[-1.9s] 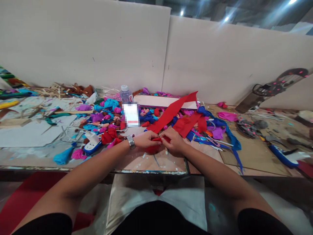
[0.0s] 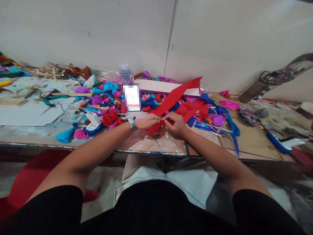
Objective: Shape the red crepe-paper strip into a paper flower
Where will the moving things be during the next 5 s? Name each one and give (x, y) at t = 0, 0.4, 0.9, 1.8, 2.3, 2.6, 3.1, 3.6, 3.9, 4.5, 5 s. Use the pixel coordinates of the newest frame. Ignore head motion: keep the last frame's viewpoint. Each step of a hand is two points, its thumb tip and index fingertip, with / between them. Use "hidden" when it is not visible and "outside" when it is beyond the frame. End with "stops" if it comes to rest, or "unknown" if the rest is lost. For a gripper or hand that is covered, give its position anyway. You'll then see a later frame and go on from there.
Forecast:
small red crepe-paper piece: (157, 126) (157, 125) (161, 120) (158, 125) (156, 126) (157, 125) (161, 111) (162, 110) (162, 110) (162, 115) (161, 112)
left hand: (160, 120)/(161, 124) (161, 124)/(159, 128) (161, 122)/(160, 122) (163, 121)/(158, 126) (162, 123)/(161, 126) (161, 122)/(162, 126) (159, 111)/(158, 104) (158, 107)/(158, 102) (157, 107)/(158, 105) (159, 112)/(159, 112) (158, 107)/(158, 107)
right hand: (164, 121)/(164, 122) (164, 121)/(163, 122) (163, 119)/(164, 119) (163, 120)/(162, 119) (162, 120)/(161, 120) (162, 119)/(162, 119) (169, 110)/(170, 109) (170, 109)/(171, 107) (170, 108)/(171, 107) (167, 113)/(167, 112) (168, 110)/(169, 109)

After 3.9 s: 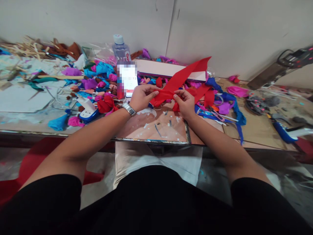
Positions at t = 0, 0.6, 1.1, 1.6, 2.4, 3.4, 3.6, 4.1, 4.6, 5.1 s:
small red crepe-paper piece: (164, 97) (163, 102) (163, 99) (163, 101) (157, 114) (156, 114) (156, 113) (160, 109) (162, 109) (162, 107)
left hand: (158, 92)/(159, 91) (161, 99)/(161, 98) (159, 93)/(159, 94) (158, 95)/(157, 97) (164, 112)/(160, 114) (162, 108)/(160, 111) (162, 108)/(158, 111) (163, 106)/(160, 109) (163, 108)/(160, 110) (163, 109)/(158, 110)
right hand: (173, 95)/(174, 93) (169, 100)/(169, 99) (171, 97)/(171, 96) (170, 99)/(170, 98) (164, 107)/(162, 108) stops

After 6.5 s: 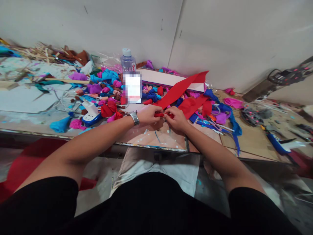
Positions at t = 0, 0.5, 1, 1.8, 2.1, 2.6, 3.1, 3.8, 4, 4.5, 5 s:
left hand: (161, 118)/(159, 117) (160, 119)/(156, 119) (164, 116)/(160, 119) (164, 116)/(159, 120) (164, 116)/(162, 119) (163, 116)/(164, 119) (165, 113)/(163, 117) stops

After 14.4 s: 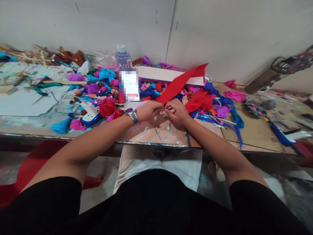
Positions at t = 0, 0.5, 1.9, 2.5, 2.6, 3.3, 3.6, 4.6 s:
left hand: (162, 110)/(160, 113) (163, 110)/(160, 114) (163, 111)/(159, 114) (166, 107)/(160, 115) (166, 105)/(160, 115) (164, 109)/(161, 111) (165, 108)/(161, 113) (167, 110)/(161, 113)

